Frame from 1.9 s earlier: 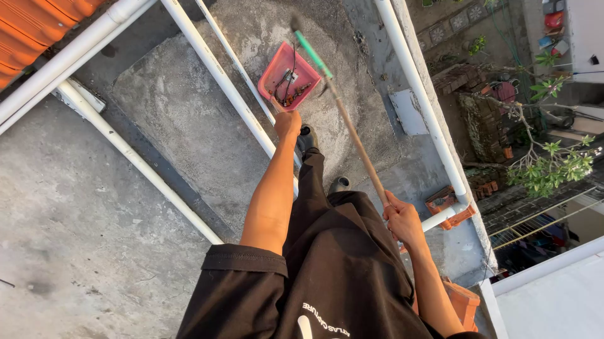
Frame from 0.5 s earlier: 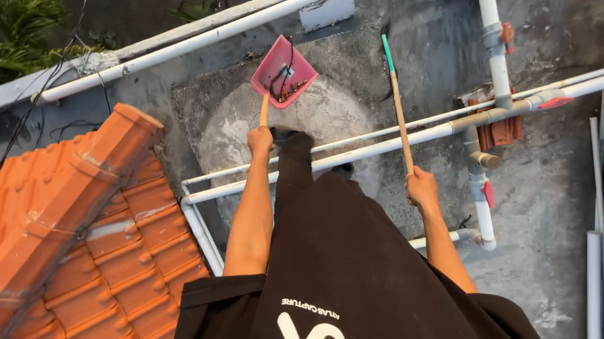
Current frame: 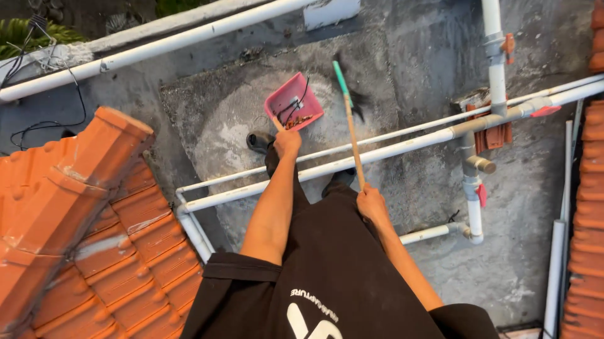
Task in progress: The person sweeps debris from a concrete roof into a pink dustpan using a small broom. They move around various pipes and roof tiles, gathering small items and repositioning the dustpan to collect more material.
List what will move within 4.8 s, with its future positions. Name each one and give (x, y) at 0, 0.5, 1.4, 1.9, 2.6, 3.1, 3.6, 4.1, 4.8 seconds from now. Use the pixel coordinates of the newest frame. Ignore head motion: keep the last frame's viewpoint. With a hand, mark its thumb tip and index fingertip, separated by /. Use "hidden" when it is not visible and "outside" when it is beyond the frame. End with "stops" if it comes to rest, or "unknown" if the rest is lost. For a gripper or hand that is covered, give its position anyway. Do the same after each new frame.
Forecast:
pink dustpan with wooden handle: (293, 105) (273, 103) (254, 105) (250, 106) (188, 122) (167, 163) (176, 184) (201, 169) (193, 149)
green broom with wooden handle: (351, 124) (358, 106) (332, 123) (285, 123) (223, 115) (135, 108) (127, 127) (165, 130) (188, 27)
left hand: (290, 131)/(287, 136) (267, 134)/(271, 142) (240, 135)/(241, 141) (248, 133)/(243, 136) (199, 157)/(203, 160) (204, 197)/(214, 197) (221, 202)/(230, 200) (236, 179)/(247, 176) (236, 185)/(242, 183)
right hand: (365, 193)/(365, 190) (375, 183)/(373, 184) (365, 210)/(363, 199) (324, 198)/(319, 194) (279, 165)/(283, 156) (217, 131)/(220, 118) (176, 94)/(177, 91) (216, 86)/(210, 85) (267, 5)/(266, 3)

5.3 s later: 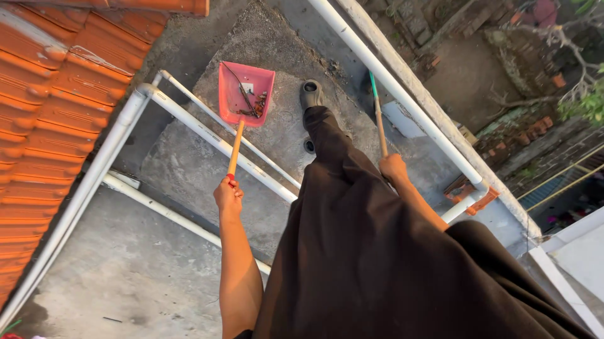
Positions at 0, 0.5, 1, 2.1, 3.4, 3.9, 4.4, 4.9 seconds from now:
pink dustpan with wooden handle: (245, 96) (233, 82) (215, 64) (178, 74) (128, 59) (114, 46) (137, 54) (129, 88)
green broom with wooden handle: (378, 113) (359, 96) (283, 37) (240, 23) (181, 16) outside outside outside
left hand: (228, 179)/(232, 181) (209, 163)/(213, 164) (185, 145)/(191, 148) (172, 147)/(178, 156) (136, 131)/(147, 137) (117, 116)/(126, 125) (145, 136)/(156, 140) (157, 164)/(169, 165)
right hand: (384, 158)/(386, 162) (375, 161)/(375, 160) (319, 114)/(315, 118) (281, 84)/(283, 89) (228, 59)/(232, 56) (237, 35)/(242, 33) (246, 19)/(248, 18) (244, 15)/(242, 19)

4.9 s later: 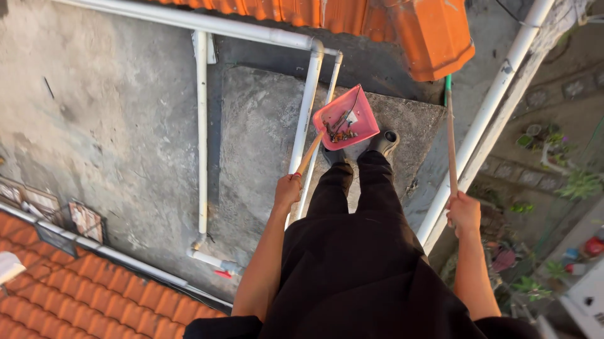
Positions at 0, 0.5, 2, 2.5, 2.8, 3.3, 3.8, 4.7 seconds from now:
pink dustpan with wooden handle: (345, 120) (326, 127) (385, 268) (385, 307) (372, 316) (350, 312) (329, 314) (201, 325)
green broom with wooden handle: (450, 132) (432, 162) (352, 314) (333, 332) (338, 334) (328, 319) (250, 298) (138, 274)
left hand: (297, 174)/(300, 182) (282, 184)/(287, 189) (328, 246)/(325, 246) (352, 283)/(350, 281) (359, 289)/(357, 286) (370, 290)/(367, 287) (364, 302)/(362, 299) (225, 326)/(225, 322)
right hand: (452, 197)/(447, 191) (428, 240)/(426, 232) outside (281, 329)/(283, 327) (286, 315)/(288, 315) (293, 288)/(294, 289) (222, 261)/(227, 250) (126, 245)/(129, 239)

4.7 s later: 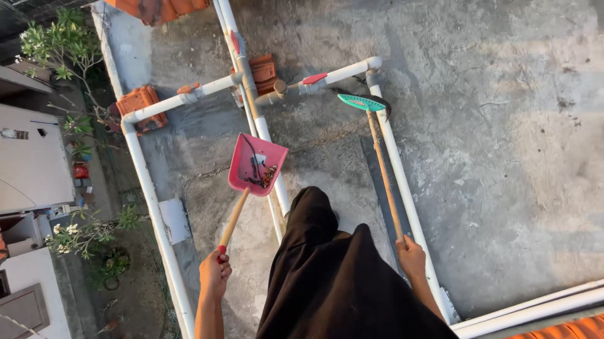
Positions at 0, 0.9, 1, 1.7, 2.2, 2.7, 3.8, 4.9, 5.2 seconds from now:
pink dustpan with wooden handle: (257, 166) (332, 92) (332, 98) (389, 135) (400, 135) (376, 119) (369, 127) (380, 112) (381, 110)
green broom with wooden handle: (380, 158) (398, 65) (394, 53) (373, 76) (328, 105) (324, 102) (348, 91) (332, 92) (361, 74)
left hand: (218, 249)/(223, 251) (343, 155)/(348, 157) (352, 154)/(354, 152) (455, 149)/(456, 146) (493, 126)/(486, 124) (464, 100)/(457, 100) (441, 112)/(434, 111) (456, 101)/(451, 100) (457, 96)/(451, 95)
right hand: (398, 240)/(401, 235) (487, 87)/(477, 86) (456, 48)/(449, 50) (429, 56)/(435, 58) (383, 87)/(379, 86) (354, 86)/(353, 84) (406, 57)/(397, 57) (367, 70)/(365, 68) (413, 35)/(405, 35)

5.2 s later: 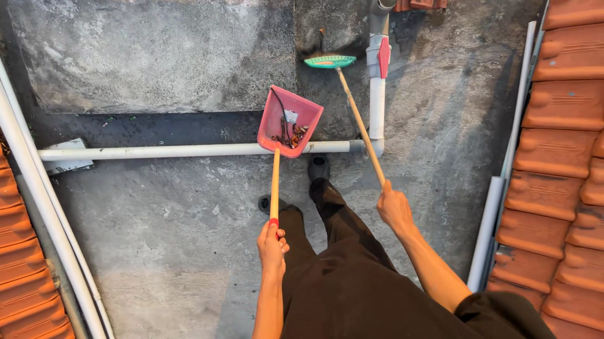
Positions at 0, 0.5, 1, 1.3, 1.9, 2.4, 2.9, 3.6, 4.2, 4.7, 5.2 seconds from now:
pink dustpan with wooden handle: (289, 122) (302, 148) (319, 201) (328, 213) (348, 196) (376, 183) (437, 195) (485, 188) (472, 184) (470, 213) (471, 231)
green broom with wooden handle: (357, 113) (358, 91) (371, 134) (378, 137) (414, 179) (552, 151) (510, 90) (507, 105) (474, 137) (511, 147) (556, 161)
small black wire scrap: hidden hidden hidden hidden hidden hidden hidden hidden hidden (384, 144) (418, 148)
left hand: (273, 224)/(279, 218) (287, 248)/(293, 243) (316, 284)/(322, 284) (331, 289)/(337, 289) (340, 262)/(345, 263) (391, 265)/(395, 265) (500, 293)/(504, 292) (545, 282)/(545, 278) (515, 254)/(518, 250) (505, 272)/(510, 272) (505, 287)/(510, 286)
right hand: (381, 194)/(387, 185) (384, 157)/(387, 151) (399, 197)/(403, 188) (402, 183)/(402, 180) (482, 257)/(479, 240) outside (589, 142)/(587, 141) outside/(597, 131) (579, 164)/(561, 149) outside outside

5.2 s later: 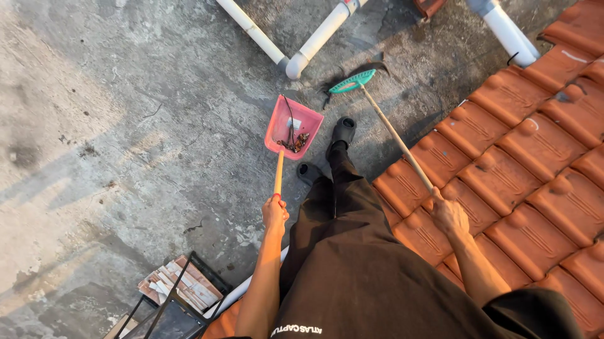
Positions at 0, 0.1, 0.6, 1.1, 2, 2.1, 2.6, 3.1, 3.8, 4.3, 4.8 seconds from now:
pink dustpan with wooden handle: (293, 128) (292, 128) (301, 121) (300, 107) (264, 108) (255, 107) (254, 102) (255, 109) (246, 111) (231, 110) (223, 113)
green broom with wooden handle: (390, 127) (387, 123) (392, 134) (431, 99) (352, 107) (364, 100) (302, 126) (325, 127) (312, 135) (295, 147) (290, 141)
small black wire scrap: (327, 101) (327, 100) (342, 101) (323, 111) (323, 111) (323, 111) (270, 91) (243, 113) stops
left hand: (277, 194)/(281, 197) (275, 192)/(278, 197) (274, 168)/(277, 177) (272, 144)/(274, 155) (246, 135)/(248, 143) (243, 133)/(243, 141) (247, 128)/(236, 113) (236, 130)/(238, 119) (228, 125)/(230, 120) (215, 129)/(213, 116) (199, 137)/(197, 139)
right hand: (436, 204)/(435, 185) (433, 208)/(432, 191) (436, 211)/(432, 196) (422, 177)/(427, 168) (352, 186)/(354, 182) (358, 167)/(359, 168) (320, 205)/(323, 198) (330, 199)/(334, 197) (322, 210)/(325, 208) (317, 228)/(317, 220) (291, 226)/(295, 219)

